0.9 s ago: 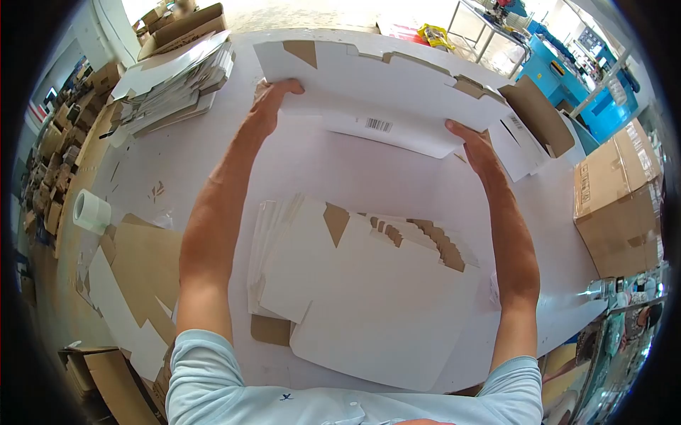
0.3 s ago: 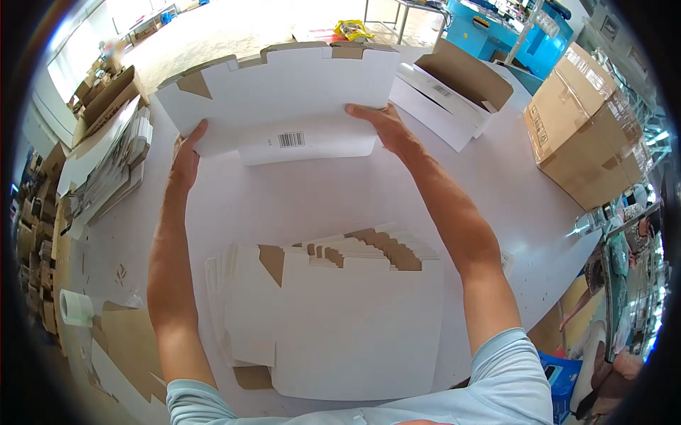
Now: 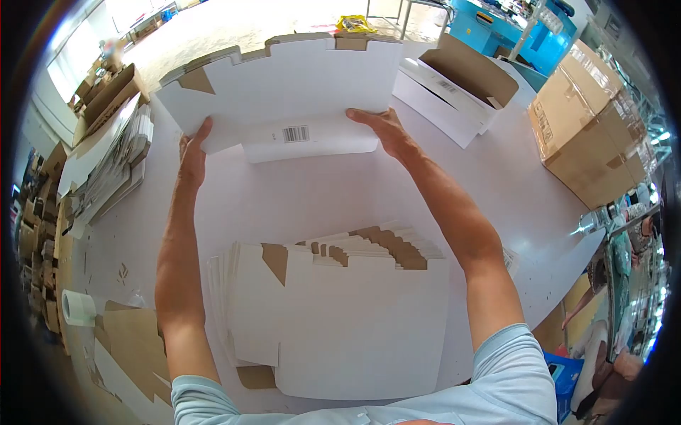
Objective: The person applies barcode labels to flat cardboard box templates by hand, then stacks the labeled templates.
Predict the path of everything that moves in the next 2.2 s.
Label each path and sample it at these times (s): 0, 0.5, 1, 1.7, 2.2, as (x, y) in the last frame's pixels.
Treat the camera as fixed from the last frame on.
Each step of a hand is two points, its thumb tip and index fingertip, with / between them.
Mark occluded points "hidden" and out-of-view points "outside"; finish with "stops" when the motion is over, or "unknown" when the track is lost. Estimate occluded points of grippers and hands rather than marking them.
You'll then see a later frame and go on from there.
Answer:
stack of white box templates with barcode labels: (287, 98) (287, 141) (289, 149) (286, 92) (280, 96)
left hand: (209, 121)/(205, 117) (218, 139)/(219, 146) (223, 154)/(223, 155) (206, 168)/(197, 156) (192, 171)/(190, 163)
right hand: (347, 115)/(350, 105) (338, 119)/(349, 118) (360, 147)/(363, 138) (339, 81)/(354, 72) (391, 119)/(385, 99)

